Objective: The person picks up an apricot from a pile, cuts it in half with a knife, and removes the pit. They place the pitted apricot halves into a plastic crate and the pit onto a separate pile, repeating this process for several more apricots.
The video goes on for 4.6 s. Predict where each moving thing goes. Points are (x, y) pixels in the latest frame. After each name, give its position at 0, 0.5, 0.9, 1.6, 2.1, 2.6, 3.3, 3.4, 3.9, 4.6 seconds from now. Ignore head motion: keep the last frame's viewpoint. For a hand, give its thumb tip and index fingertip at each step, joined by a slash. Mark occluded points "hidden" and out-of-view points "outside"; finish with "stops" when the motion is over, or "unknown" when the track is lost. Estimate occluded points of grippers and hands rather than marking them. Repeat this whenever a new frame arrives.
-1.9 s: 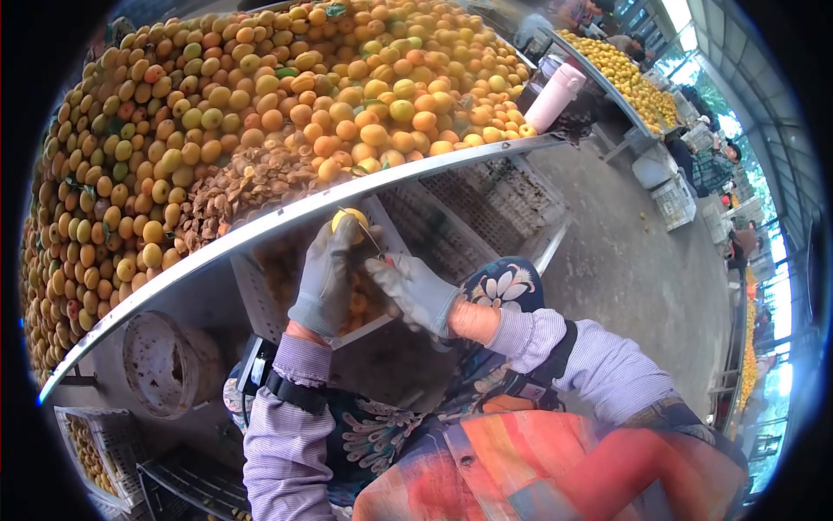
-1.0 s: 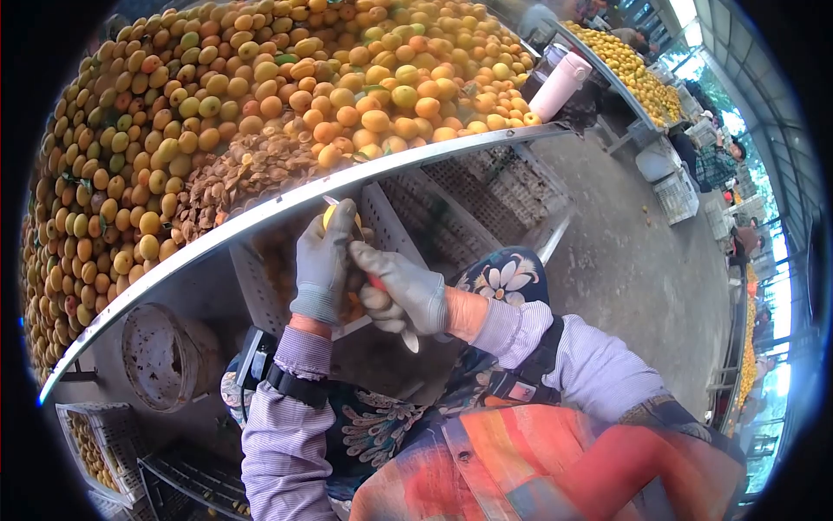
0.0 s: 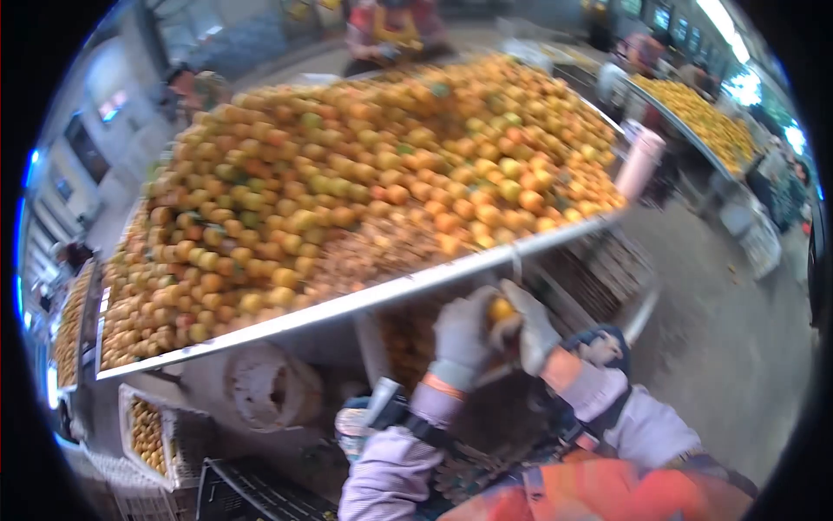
red-handled curved knife: (519, 289) (498, 282) (488, 295) (493, 290) (547, 263) (552, 266) (538, 288) (537, 290) (556, 278) (549, 293)
yellow apricot: (501, 310) (482, 310) (471, 319) (431, 293) (471, 314) (507, 345) (504, 348) (506, 349) (512, 353) (503, 352)
left hand: (514, 319)/(493, 292) (472, 300)/(477, 305) (460, 293)/(488, 299) (396, 279)/(445, 278) (447, 288)/(488, 303) (495, 310)/(523, 322) (494, 309)/(516, 327) (496, 311)/(515, 329) (504, 321)/(520, 332) (515, 341)/(497, 324)
right hand: (509, 283)/(495, 294) (482, 282)/(487, 300) (471, 302)/(478, 308) (477, 295)/(475, 304) (544, 242)/(521, 258) (538, 256)/(531, 294) (539, 259)/(534, 286) (539, 262)/(533, 287) (542, 268)/(537, 296) (539, 277)/(530, 295)

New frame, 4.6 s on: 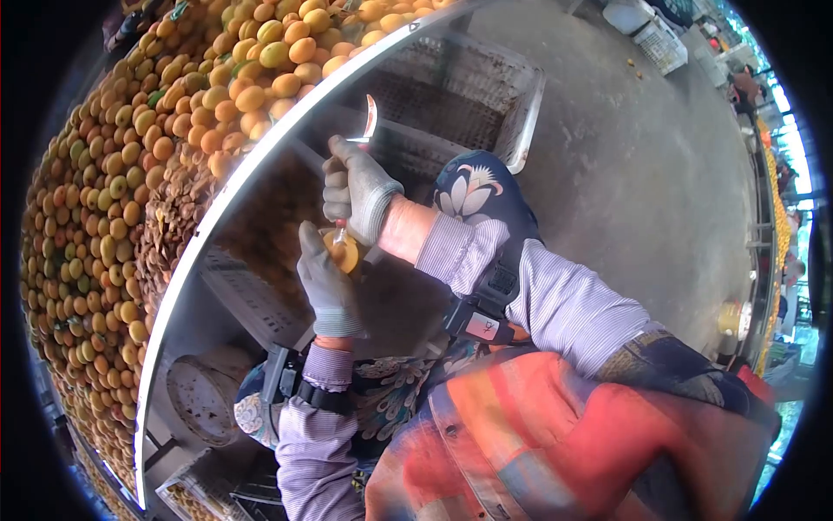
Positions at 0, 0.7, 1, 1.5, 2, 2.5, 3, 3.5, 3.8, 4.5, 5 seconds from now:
red-handled curved knife: (359, 148) (324, 159) (339, 161) (349, 155) (293, 252) (313, 224) (308, 204) (312, 206) (304, 227) (312, 184) (310, 130)
yellow apricot: (340, 251) (350, 269) (341, 266) (338, 265) (276, 257) (299, 258) (236, 277) (147, 288) (141, 272) (126, 276) hidden
left hand: (343, 232)/(317, 219) (362, 256)/(320, 229) (312, 253)/(314, 245) (361, 258)/(299, 251) (268, 257)/(275, 245) (265, 243)/(298, 227) (205, 284)/(233, 257) (130, 288)/(134, 281) (135, 265)/(130, 262) (126, 279)/(110, 273) (298, 259)/(288, 248)
right hand: (336, 136)/(331, 166) (295, 169)/(302, 180) (311, 165)/(317, 190) (321, 151)/(323, 177) (290, 273)/(289, 257) (293, 234)/(297, 226) (290, 225)/(288, 215) (293, 229)/(294, 229) (288, 250)/(292, 251) (288, 208)/(290, 209) (286, 157)/(285, 160)

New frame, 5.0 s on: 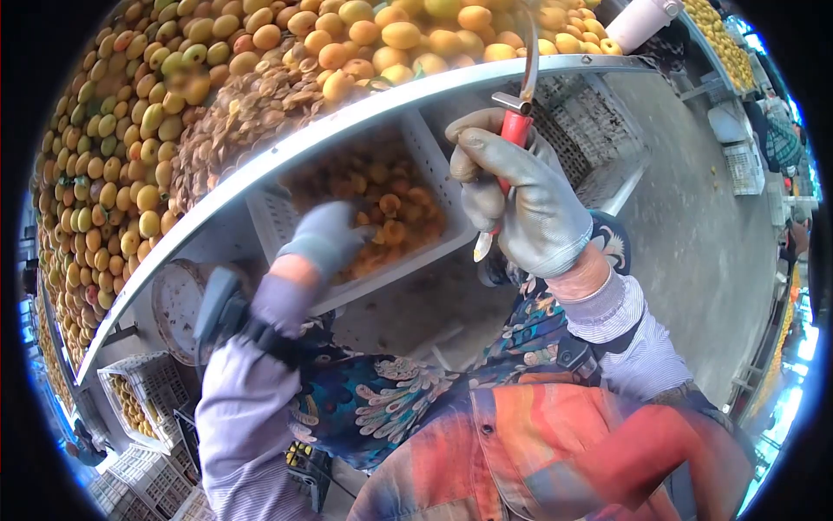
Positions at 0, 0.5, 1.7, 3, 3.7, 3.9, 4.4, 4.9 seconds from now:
red-handled curved knife: (517, 126) (546, 114) (476, 141) hidden hidden hidden hidden hidden
left hand: (372, 227)/(363, 209) (397, 208)/(391, 202) (179, 110)/(171, 121) (163, 251)/(163, 240) (152, 272)/(152, 258) (127, 287)/(124, 278) (108, 254)/(85, 251) (105, 241)/(85, 235)
right hand: (476, 138)/(463, 137) (513, 128)/(496, 129) (445, 143)/(433, 151) unknown

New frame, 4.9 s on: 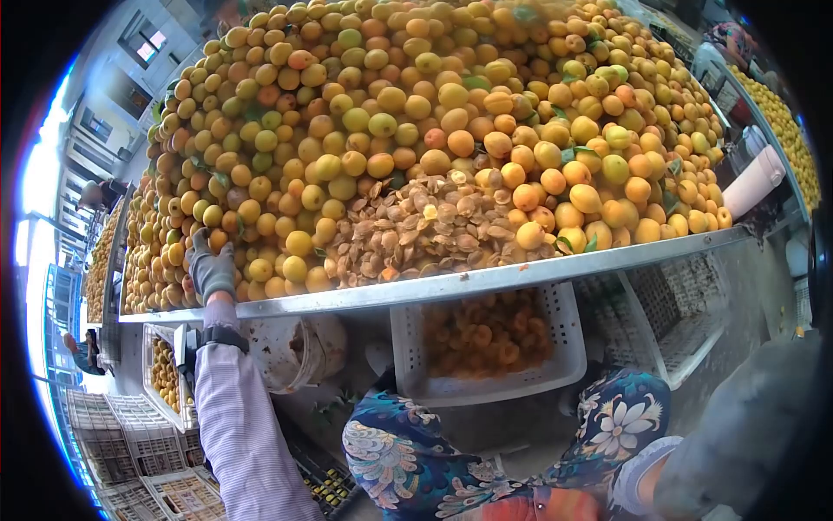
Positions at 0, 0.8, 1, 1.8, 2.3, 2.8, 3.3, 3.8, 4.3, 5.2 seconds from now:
red-handled curved knife: hidden (555, 345) (536, 338) (551, 408) (529, 416) (509, 406) (509, 408) (523, 393) (578, 420) (594, 414)
orange apricot: hidden (227, 241) (264, 229) (358, 222) (356, 209) (354, 196) stops
orange apricot: hidden hidden hidden hidden hidden hidden hidden (226, 227) (508, 366) (561, 390)
left hand: (228, 248)/(207, 229) (236, 240)/(216, 234) (274, 240)/(253, 219) (365, 224)/(345, 209) (325, 185)/(292, 165) (238, 263)/(216, 250) (241, 280)/(227, 256) (235, 232)/(217, 215) (514, 398)/(507, 333) (562, 414)/(568, 359)

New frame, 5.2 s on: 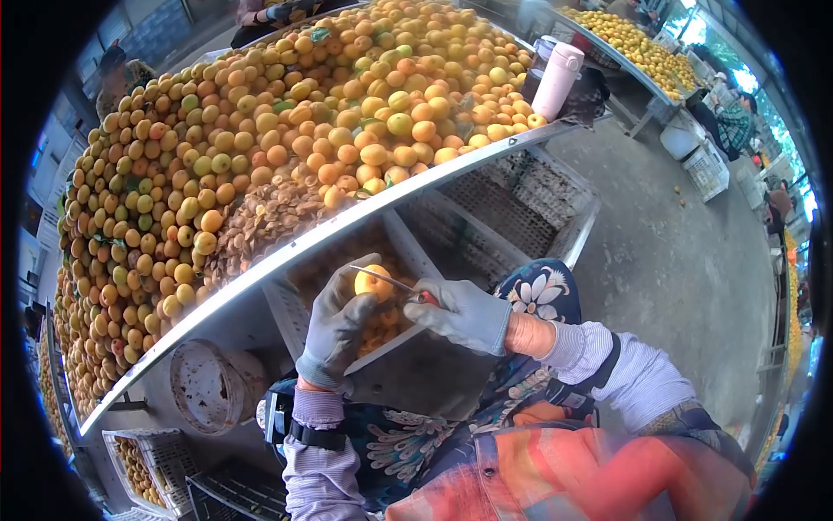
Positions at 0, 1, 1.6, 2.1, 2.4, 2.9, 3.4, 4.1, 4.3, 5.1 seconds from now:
red-handled curved knife: (420, 296) (414, 298) (394, 293) (380, 293) (380, 301) (385, 292) (375, 303) (407, 264) (405, 264) (388, 281)
orange apricot: (374, 283) (368, 283) (358, 280) (352, 278) (359, 281) (359, 275) (353, 278) (384, 290) (378, 294) (350, 303)
left hand: (372, 294)/(377, 262) (376, 304)/(372, 261) (353, 288)/(364, 257) (358, 283)/(348, 251) (351, 281)/(366, 265) (362, 277)/(366, 262) (353, 274)/(366, 271) (405, 299)/(373, 262) (397, 298)/(374, 268) (328, 283)/(371, 268)
right hand: (407, 311)/(420, 320) (398, 319)/(409, 319) (381, 312)/(385, 314) (363, 306)/(367, 309) (369, 310)/(367, 309) (371, 307)/(372, 305) (359, 315)/(362, 324) (390, 256)/(381, 270) (381, 264)/(369, 280) (359, 297)/(359, 293)

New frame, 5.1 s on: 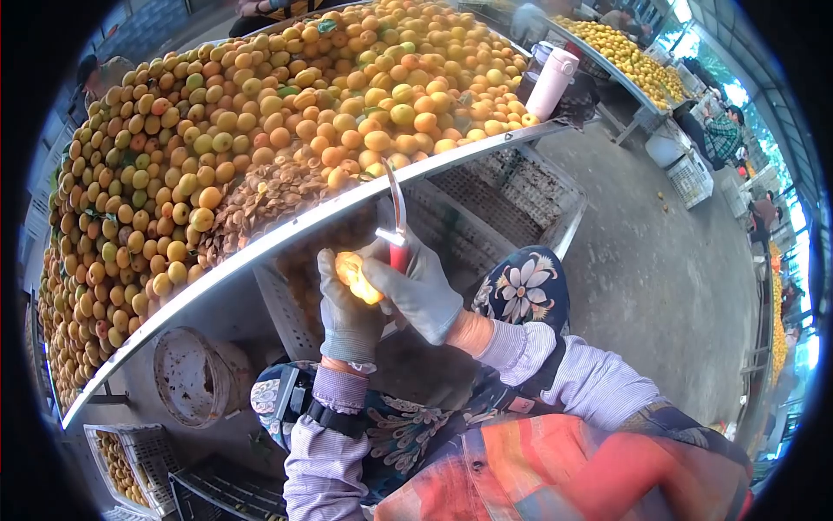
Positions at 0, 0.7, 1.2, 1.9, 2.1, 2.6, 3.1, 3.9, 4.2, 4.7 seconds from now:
red-handled curved knife: (398, 250) (400, 221) (418, 179) (407, 189) (412, 198) (417, 199) (382, 238) (479, 182) (465, 207) (378, 287)
orange apricot: (355, 275) (314, 264) (370, 277) (365, 279) (369, 281) (366, 278) (358, 274) stops
left hand: (334, 256)/(374, 245) (279, 250)/(332, 240) (332, 257)/(375, 259) (346, 267)/(364, 263) (339, 261)/(372, 267) (335, 260)/(367, 267) (330, 253)/(364, 257) (341, 271)/(344, 270) (341, 265)/(365, 262) (336, 264)/(374, 262)
right hand: (369, 264)/(368, 263) (380, 222)/(376, 228) (387, 176)/(368, 191) (377, 179)/(369, 196) (386, 184)/(375, 199) (390, 186)/(379, 199) (356, 248)/(354, 240) (451, 189)/(456, 188) (434, 220)/(438, 202) (378, 298)/(363, 271)

